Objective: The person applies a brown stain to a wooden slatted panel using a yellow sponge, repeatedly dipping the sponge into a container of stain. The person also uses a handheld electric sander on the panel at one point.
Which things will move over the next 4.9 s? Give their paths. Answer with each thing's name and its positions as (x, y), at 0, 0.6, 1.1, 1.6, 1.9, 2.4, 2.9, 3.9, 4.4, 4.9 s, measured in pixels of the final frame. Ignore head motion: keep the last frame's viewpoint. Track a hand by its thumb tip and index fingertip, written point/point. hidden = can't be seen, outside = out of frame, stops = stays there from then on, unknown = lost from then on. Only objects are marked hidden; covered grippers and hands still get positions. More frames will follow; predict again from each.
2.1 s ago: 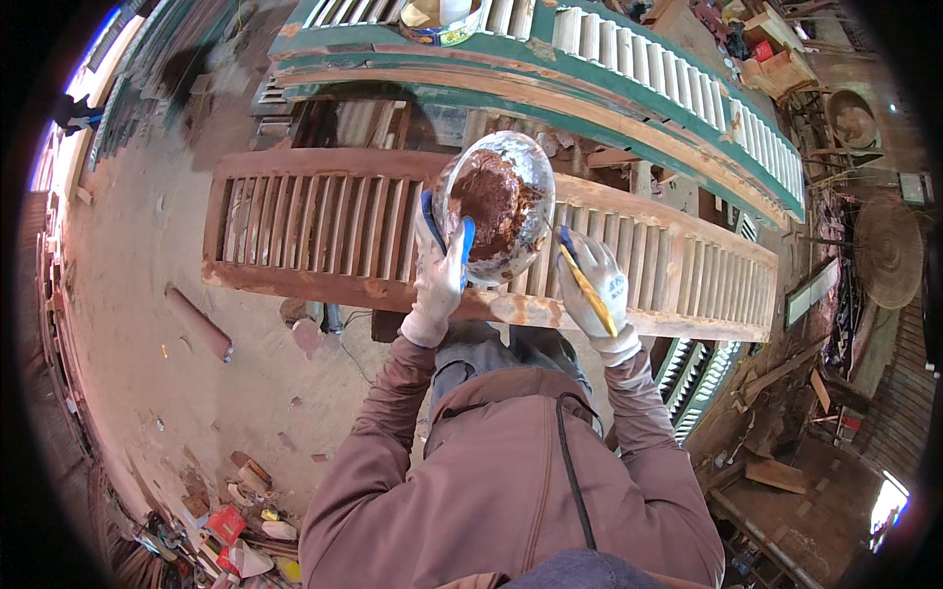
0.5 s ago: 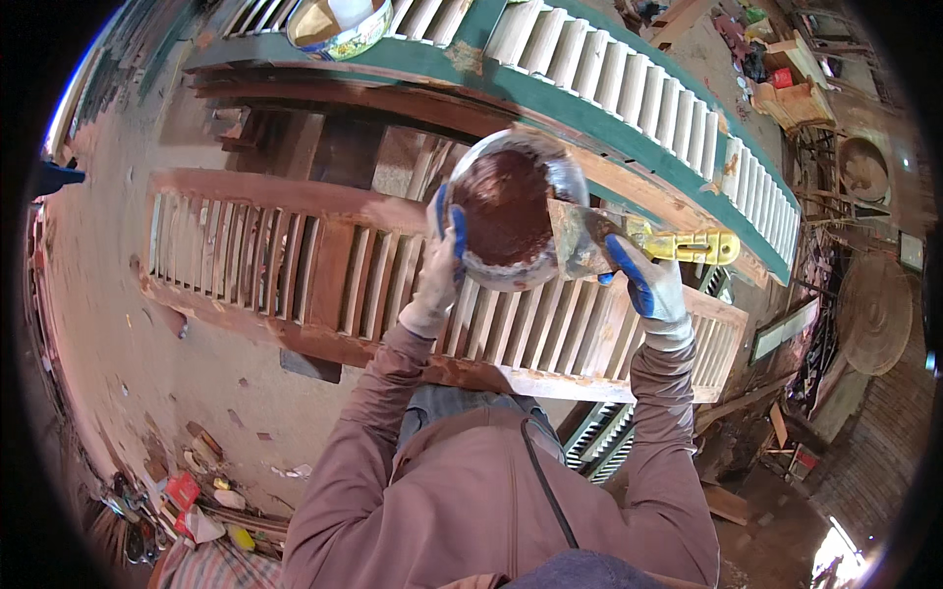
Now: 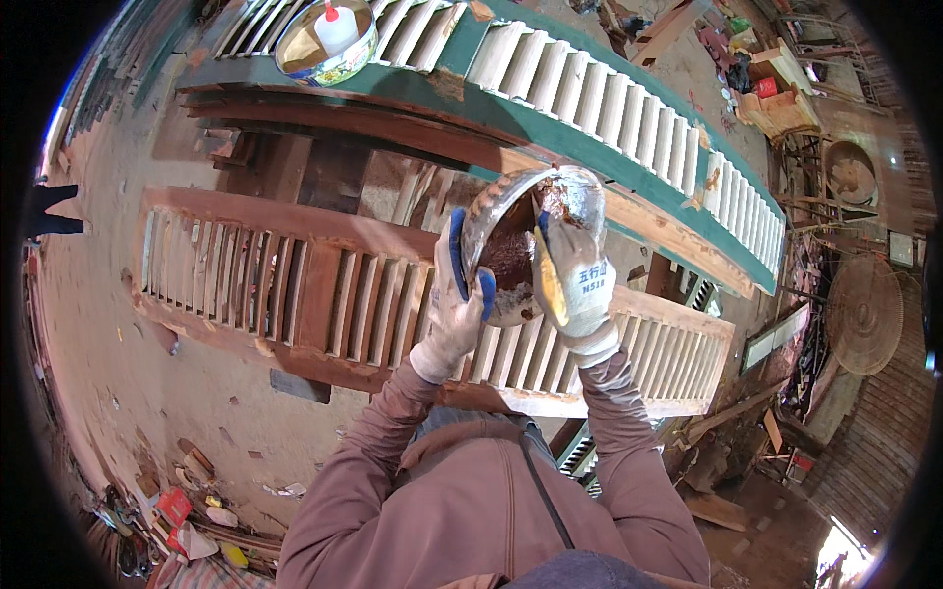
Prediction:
metal bowl of brown filler: (523, 243) (491, 230) (425, 251) (414, 267) (414, 269) (416, 270) (414, 275) (420, 274) (420, 273) (434, 249)
putty knife with yellow handle: (550, 269) (587, 247) (630, 144) (598, 138) (600, 132) (610, 122) (615, 126) (618, 125) (614, 118) (646, 216)
left hand: (488, 273)/(454, 214) (437, 250)/(426, 210) (356, 284)/(378, 255) (362, 299)/(368, 274) (360, 294)/(373, 272) (372, 299)/(373, 278) (378, 306)/(375, 287) (372, 303)/(378, 284) (372, 295)/(379, 280) (384, 269)/(383, 252)
right hand: (546, 253)/(551, 220) (572, 272)/(556, 241) (620, 132)/(619, 108) (598, 128)/(595, 110) (602, 121)/(594, 100) (606, 117)/(599, 99) (610, 116)/(600, 99) (607, 115)/(598, 96) (606, 114)/(601, 98) (619, 201)/(621, 178)

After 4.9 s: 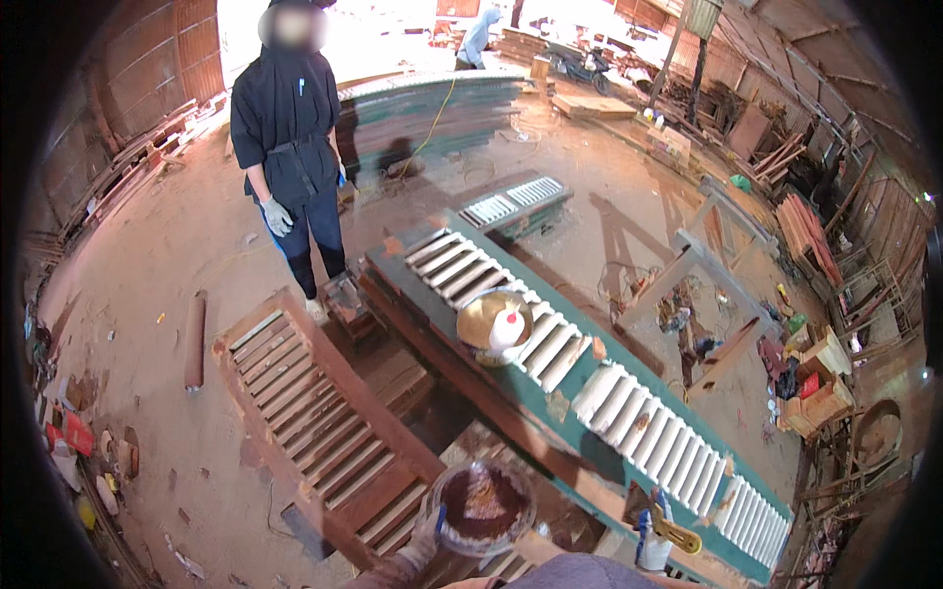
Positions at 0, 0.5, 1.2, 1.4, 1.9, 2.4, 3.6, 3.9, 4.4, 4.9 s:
metal bowl of brown filler: (480, 508) (479, 503) outside outside outside outside stops
putty knife with yellow handle: (663, 527) outside outside outside outside outside outside outside stops
left hand: (436, 502)/(440, 490) (428, 485)/(443, 479) outside outside outside outside/(589, 583) (600, 565)/(590, 560) stops
right hand: (646, 515)/(653, 498) outside outside outside unknown

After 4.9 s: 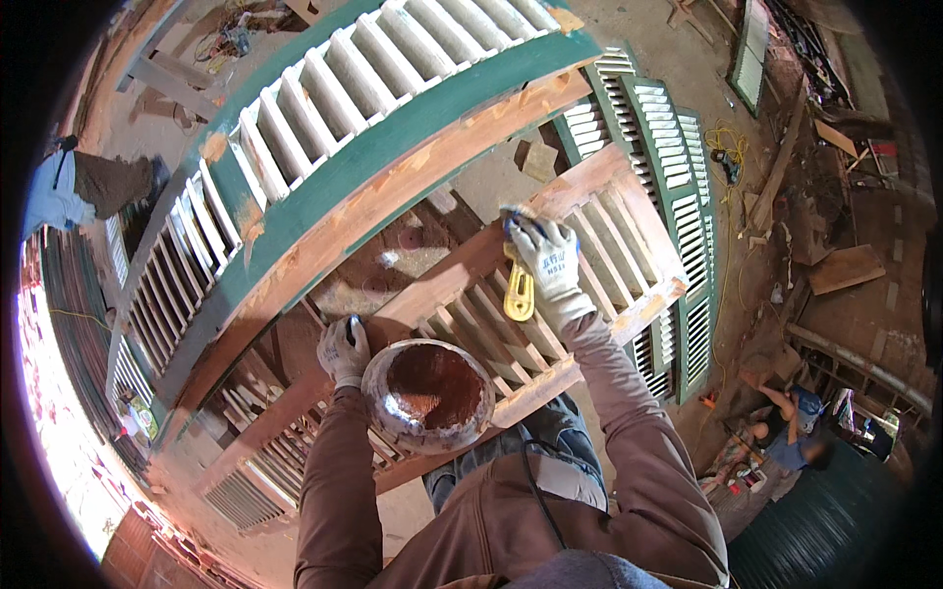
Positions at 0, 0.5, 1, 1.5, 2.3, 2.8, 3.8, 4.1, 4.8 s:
metal bowl of brown filler: (429, 395) (429, 395) (429, 395) (429, 395) (439, 374) (593, 458) (654, 465) (687, 455) (659, 506)
putty knife with yellow handle: (519, 268) (542, 254) (585, 208) (583, 275) (524, 371) (593, 485) (636, 485) (667, 469) (690, 479)
brown wooden louvered shutter: (376, 375) (376, 375) (376, 375) (376, 375) (376, 375) (378, 344) (360, 403) (386, 409) (379, 444)
right hand: (519, 243)/(517, 218) (546, 230)/(543, 207) (585, 203)/(589, 180) (539, 267)/(536, 244) (488, 361)/(494, 347) (603, 465)/(597, 456) (651, 471)/(643, 454) (682, 452)/(667, 439) (694, 468)/(677, 449)

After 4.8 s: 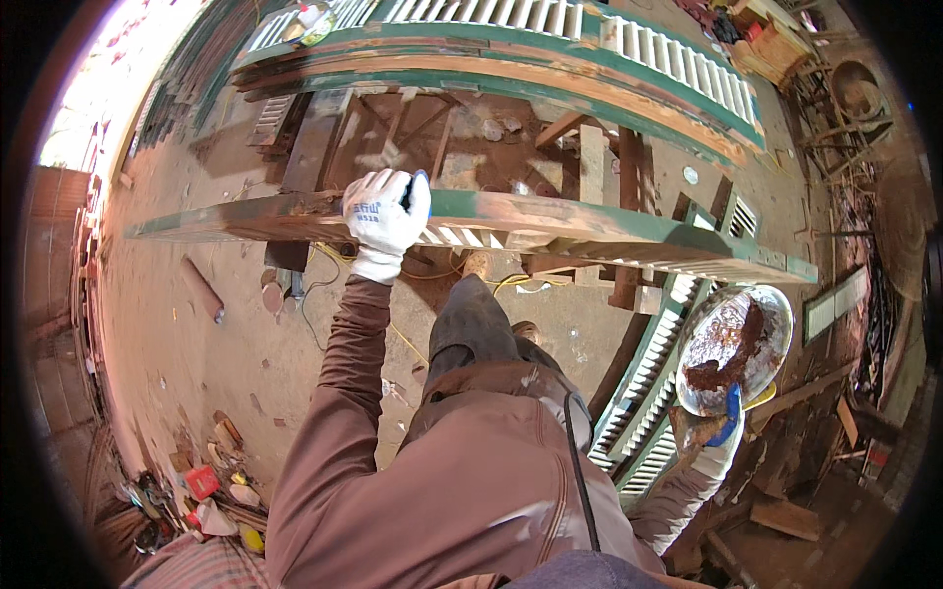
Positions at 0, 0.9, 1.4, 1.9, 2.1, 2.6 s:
metal bowl of brown filler: (734, 348) (466, 199) (486, 127) (543, 140) (542, 141) (532, 139)
putty knife with yellow handle: (719, 417) (645, 264) (730, 370) (714, 347) (715, 348) (729, 345)
brown wooden louvered shutter: (449, 225) (519, 243) stops
left hand: (422, 175)/(410, 191) (389, 175)/(416, 119) (389, 166)/(400, 128) (468, 179)/(452, 133) (464, 181)/(453, 136) (455, 178)/(446, 136)
right hand: (735, 390)/(721, 371) (642, 241)/(632, 208) (782, 381)/(756, 330) (724, 333)/(740, 312) (717, 331)/(722, 300) (726, 339)/(722, 310)

